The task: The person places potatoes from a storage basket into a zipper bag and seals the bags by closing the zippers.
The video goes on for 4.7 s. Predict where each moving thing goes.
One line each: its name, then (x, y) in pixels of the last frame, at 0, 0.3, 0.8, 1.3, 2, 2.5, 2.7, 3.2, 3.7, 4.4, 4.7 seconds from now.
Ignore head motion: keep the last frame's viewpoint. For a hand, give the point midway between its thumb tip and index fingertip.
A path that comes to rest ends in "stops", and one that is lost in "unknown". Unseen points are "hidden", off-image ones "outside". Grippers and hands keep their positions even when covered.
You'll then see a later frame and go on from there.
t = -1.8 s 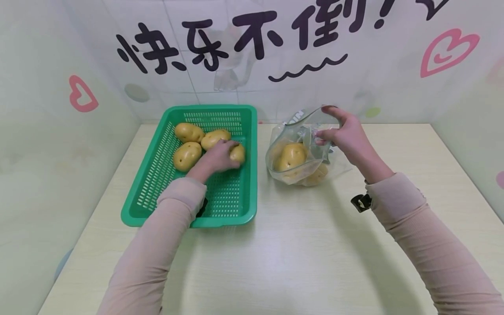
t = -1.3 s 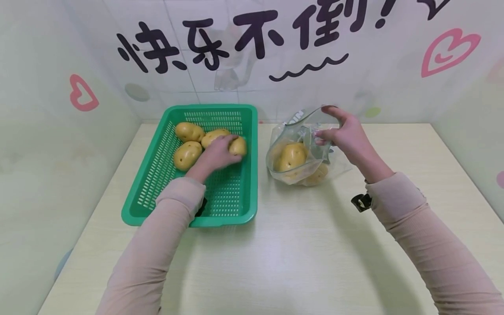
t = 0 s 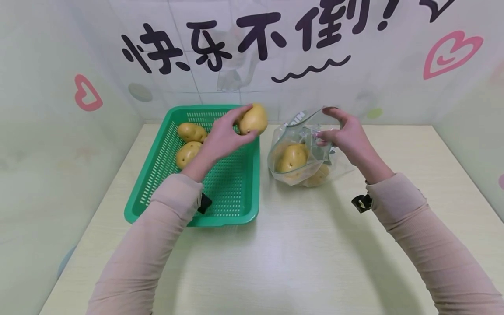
clear zipper bag: (304, 151) (304, 151) (306, 154) (308, 155) (308, 152) (307, 147) (307, 143) (307, 131) (304, 126) (299, 126) (298, 126)
yellow potato: (252, 121) (265, 117) (287, 132) (296, 144) (295, 145) (292, 153) (291, 149) (288, 140) (292, 140) (284, 141) (282, 141)
left hand: (248, 119) (260, 118) (282, 135) (292, 146) (286, 145) (275, 150) (269, 147) (258, 112) (253, 95) (255, 100) (256, 101)
right hand: (312, 121) (312, 121) (312, 121) (313, 120) (313, 117) (314, 114) (316, 109) (334, 87) (339, 86) (323, 88) (327, 89)

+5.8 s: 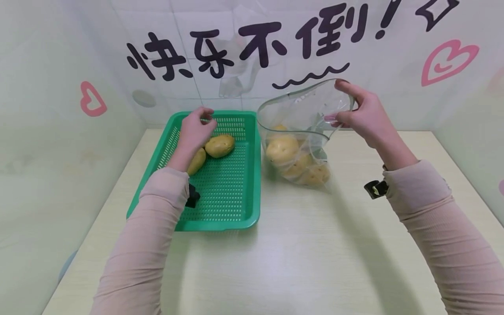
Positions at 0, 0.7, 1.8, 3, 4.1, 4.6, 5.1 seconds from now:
yellow potato: (197, 162) (197, 162) (194, 160) (197, 159) (200, 150) (201, 136) (208, 119)
left hand: (206, 116) (196, 135) (188, 150) (192, 153) (195, 145) (192, 132) (201, 116)

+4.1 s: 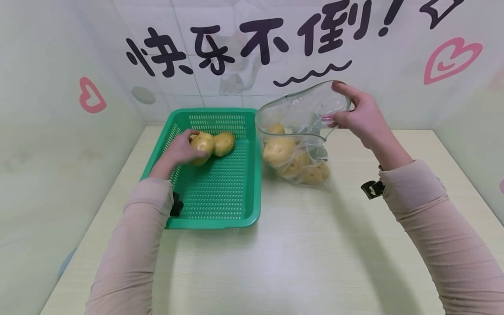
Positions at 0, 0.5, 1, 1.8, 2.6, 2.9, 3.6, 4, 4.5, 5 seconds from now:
yellow potato: (201, 148) (201, 134) (208, 117) (232, 94) (275, 93) (290, 105) (291, 112) (276, 142) stops
left hand: (196, 143) (192, 130) (201, 114) (227, 93) (270, 93) (285, 105) (284, 112) (281, 110) (250, 105) (224, 118)

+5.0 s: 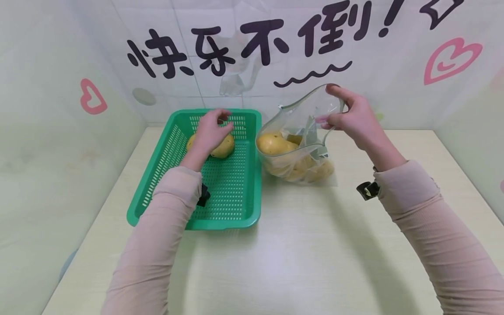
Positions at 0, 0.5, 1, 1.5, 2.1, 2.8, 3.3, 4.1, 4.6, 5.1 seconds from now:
yellow potato: (224, 146) (224, 146) (224, 146) (224, 145) (225, 144) (227, 147) (229, 145) (232, 119) (246, 99) (270, 95)
left hand: (225, 119) (218, 130) (217, 137) (215, 141) (218, 143) (221, 147) (221, 144) (224, 119) (238, 102) (260, 99)

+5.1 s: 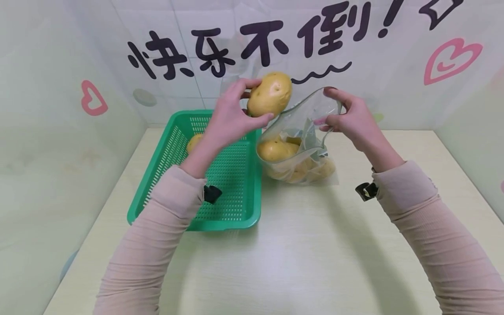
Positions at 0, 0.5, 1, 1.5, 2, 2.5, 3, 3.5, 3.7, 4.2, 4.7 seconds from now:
yellow potato: (269, 96) (294, 115) (299, 122) (297, 133) (298, 139) stops
left hand: (260, 100) (285, 118) (290, 122) (286, 122) (256, 107) (216, 120) (203, 130) (197, 137) (197, 138) (196, 141) (196, 143)
right hand: (317, 104) (317, 103) (318, 99) (314, 96) (313, 94) unknown

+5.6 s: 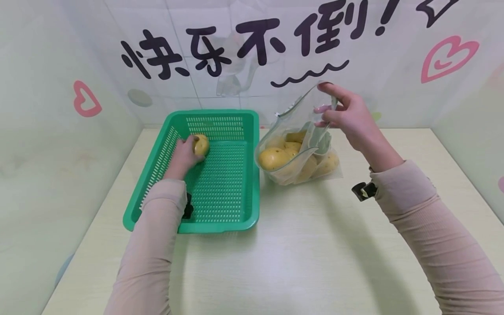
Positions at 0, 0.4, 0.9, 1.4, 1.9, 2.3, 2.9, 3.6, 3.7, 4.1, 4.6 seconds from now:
yellow potato: (200, 147) (200, 147) (200, 147) (200, 147) (202, 138) (202, 127) (208, 108) (248, 101) (256, 104) (277, 120) (284, 130)
left hand: (194, 147) (193, 147) (194, 147) (193, 145) (196, 137) (197, 126) (206, 106) (245, 103) (252, 108) (272, 123) (274, 131)

